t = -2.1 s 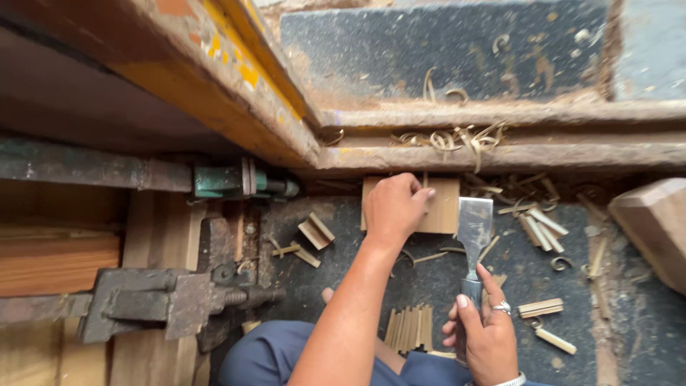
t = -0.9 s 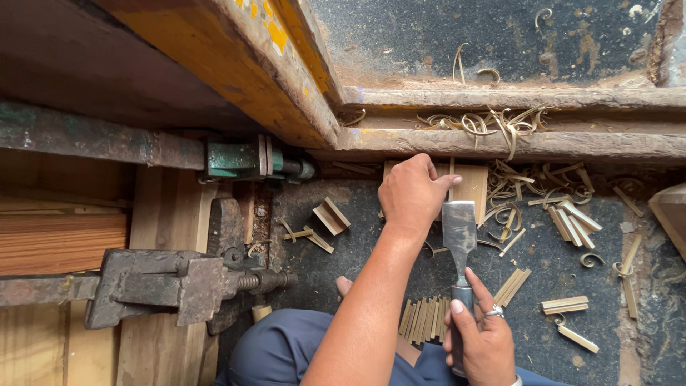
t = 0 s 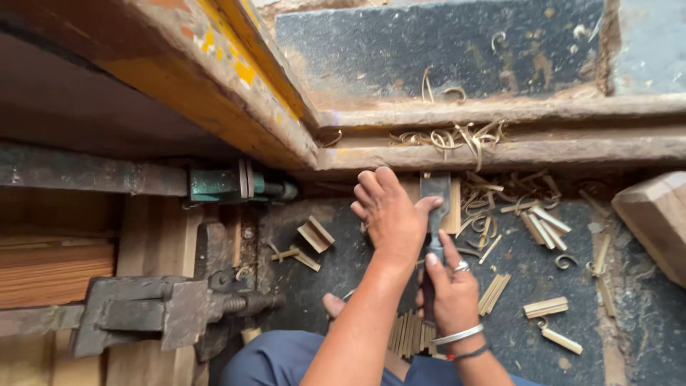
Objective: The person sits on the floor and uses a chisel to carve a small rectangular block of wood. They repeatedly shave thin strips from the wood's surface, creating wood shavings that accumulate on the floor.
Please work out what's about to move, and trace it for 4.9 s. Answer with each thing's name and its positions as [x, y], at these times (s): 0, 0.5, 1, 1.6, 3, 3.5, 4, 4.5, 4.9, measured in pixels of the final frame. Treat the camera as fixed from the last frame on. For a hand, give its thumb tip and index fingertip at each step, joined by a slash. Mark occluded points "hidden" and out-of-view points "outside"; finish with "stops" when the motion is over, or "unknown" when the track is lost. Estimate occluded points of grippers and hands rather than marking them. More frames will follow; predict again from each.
wide steel chisel with dark wooden handle: [433, 238] [448, 280] [442, 276] [438, 237] [439, 291] [433, 268] [449, 242] [540, 280] [510, 280]
thin wooden strip: [425, 192] [425, 192] [425, 192] [425, 192] [425, 192] [425, 192] [442, 183] [460, 173] [437, 191]
left hand: [441, 200]/[388, 181] [463, 253]/[443, 262] [452, 249]/[434, 263] [452, 205]/[432, 218] [443, 257]/[421, 269] [443, 238]/[424, 248] [434, 200]/[417, 208] [464, 182]/[450, 185] [438, 197]/[426, 201]
right hand: [432, 261]/[440, 234] [453, 294]/[448, 266] [446, 294]/[445, 269] [440, 247]/[437, 225] [447, 303]/[440, 277] [441, 282]/[437, 259] [465, 248]/[457, 222] [549, 294]/[550, 267] [515, 291]/[515, 264]

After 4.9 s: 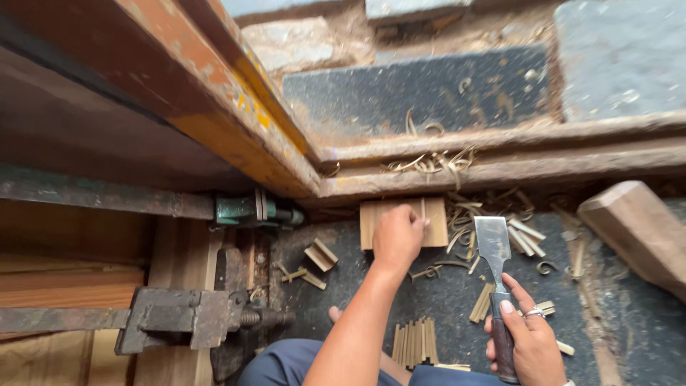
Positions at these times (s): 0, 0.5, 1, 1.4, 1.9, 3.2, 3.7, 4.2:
wide steel chisel with dark wooden handle: [499, 292] [439, 301] [438, 299] [439, 268] [494, 268] [623, 275] outside outside
thin wooden strip: [423, 212] [417, 208] [417, 208] [417, 208] [420, 208] [480, 300] [479, 312] [479, 312]
left hand: [428, 219]/[417, 223] [440, 270]/[425, 284] [443, 268]/[426, 276] [442, 238]/[431, 250] [433, 213]/[420, 216] [471, 317]/[455, 305] [476, 313]/[450, 291] [468, 310]/[442, 308]
right hand: [504, 301]/[503, 277] [441, 316]/[446, 286] [434, 308]/[442, 282] [438, 278]/[440, 257] [502, 277]/[496, 257] [636, 290]/[634, 257] outside outside

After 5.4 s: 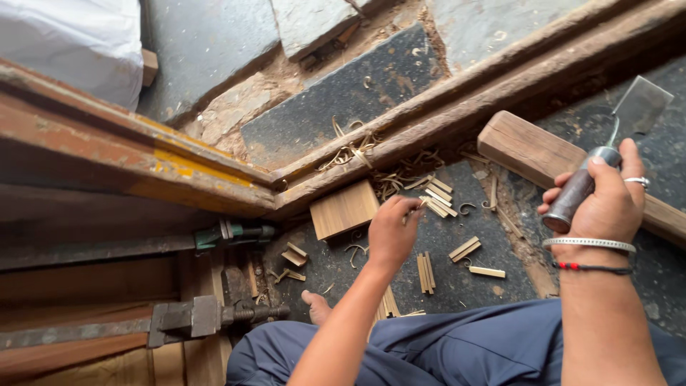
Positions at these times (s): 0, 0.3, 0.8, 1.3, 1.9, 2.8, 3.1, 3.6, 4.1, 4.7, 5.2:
wide steel chisel with dark wooden handle: [606, 157] [497, 175] [402, 246] [404, 258] [400, 260] [399, 260] [399, 260] [399, 260] [396, 258] [386, 232] [402, 250]
thin pale wooden strip: [417, 208] [357, 205] [354, 196] stops
left hand: [421, 212]/[418, 206] [361, 201]/[358, 206] [357, 205]/[366, 217] [399, 231]/[395, 246] [395, 235]/[391, 253] [394, 234]/[391, 254] [393, 234]/[390, 254] [394, 234]/[390, 253] [396, 233]/[394, 250] [381, 205]/[377, 219] [400, 228]/[402, 245]
right hand: [597, 162]/[626, 134] [487, 190]/[505, 152] [397, 270]/[408, 239] [403, 269]/[404, 246] [401, 273]/[403, 250] [399, 272]/[402, 250] [399, 272]/[402, 250] [398, 271]/[401, 249] [398, 271]/[399, 250] [386, 239]/[386, 220] [399, 253]/[399, 237]

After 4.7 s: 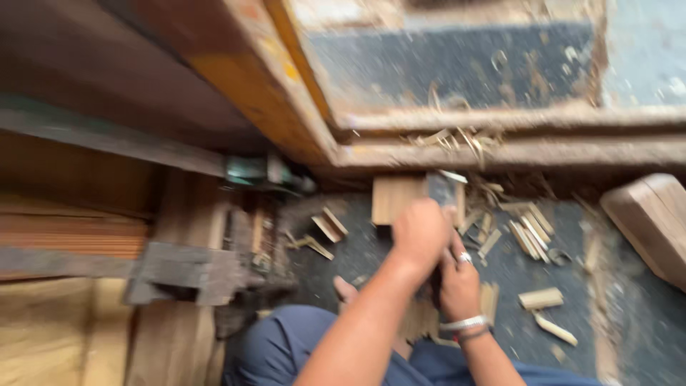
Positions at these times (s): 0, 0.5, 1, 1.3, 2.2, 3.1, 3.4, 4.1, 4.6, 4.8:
wide steel chisel with dark wooden handle: [442, 238] [469, 270] [455, 268] [456, 242] [479, 266] [446, 276] [448, 243] [501, 277] [470, 275] [460, 275]
left hand: [451, 207]/[433, 219] [478, 246]/[464, 263] [464, 243]/[455, 257] [460, 215]/[454, 231] [445, 193]/[431, 203] [459, 247]/[440, 261] [460, 222]/[442, 232] [437, 192]/[429, 197] [458, 239]/[440, 256] [463, 247]/[443, 260]
right hand: [443, 247]/[445, 224] [475, 276]/[468, 254] [463, 284]/[463, 265] [458, 253]/[452, 245] [480, 278]/[486, 259] [449, 286]/[451, 263] [452, 252]/[452, 231] [495, 291]/[508, 272] [476, 286]/[474, 263] [465, 288]/[463, 268]

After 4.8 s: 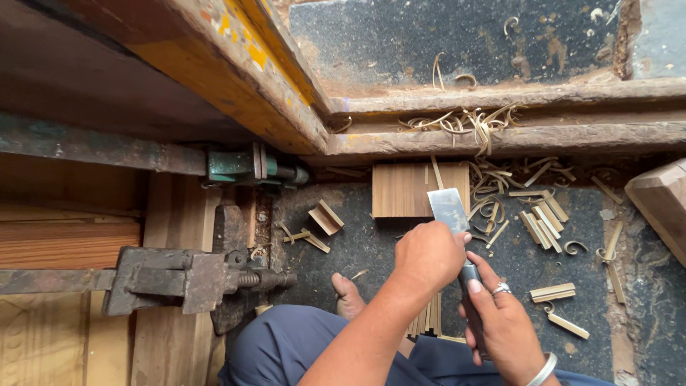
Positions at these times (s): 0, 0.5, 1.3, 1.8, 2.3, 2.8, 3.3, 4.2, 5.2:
wide steel chisel with dark wooden handle: [465, 266] [452, 248] [502, 253] [470, 258] [449, 260] [443, 215] [510, 223] [493, 250] [484, 259]
left hand: [468, 236]/[448, 249] [460, 226]/[449, 236] [440, 172]/[426, 177] [438, 171]/[427, 176] [457, 231]/[436, 237] [455, 188]/[442, 195] [432, 168]/[422, 162] [450, 180]/[432, 192] [444, 184]/[434, 192]
right hand: [470, 280]/[469, 258] [459, 268]/[463, 244] [510, 268]/[512, 240] [473, 276]/[479, 250] [454, 273]/[452, 247] [450, 218]/[452, 193] [521, 226]/[523, 201] [513, 256]/[500, 238] [495, 269]/[492, 249]

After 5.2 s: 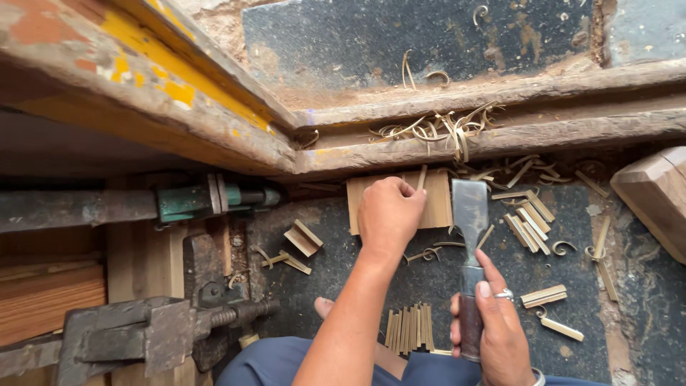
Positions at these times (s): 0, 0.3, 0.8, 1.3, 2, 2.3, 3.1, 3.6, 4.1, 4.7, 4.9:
wide steel chisel with dark wooden handle: [472, 268] [469, 269] [446, 285] [440, 266] [473, 232] [555, 268] [526, 249] [488, 263] [441, 268] [446, 264] [442, 241]
left hand: [424, 192]/[414, 200] [415, 189]/[408, 198] [438, 235]/[416, 246] [435, 223]/[419, 234] [429, 192]/[401, 190] [433, 169]/[413, 169] [420, 191]/[403, 196] [425, 177]/[402, 188] [448, 238]/[424, 257] [450, 231]/[432, 243] [447, 209]/[432, 222]
right hand: [483, 280]/[480, 255] [479, 279]/[476, 255] [455, 300]/[451, 270] [448, 282]/[445, 255] [488, 246]/[482, 214] [566, 280]/[563, 251] [527, 263]/[532, 237] [488, 279]/[493, 250] [445, 284]/[447, 257] [446, 278]/[448, 251] [443, 254]/[444, 228]

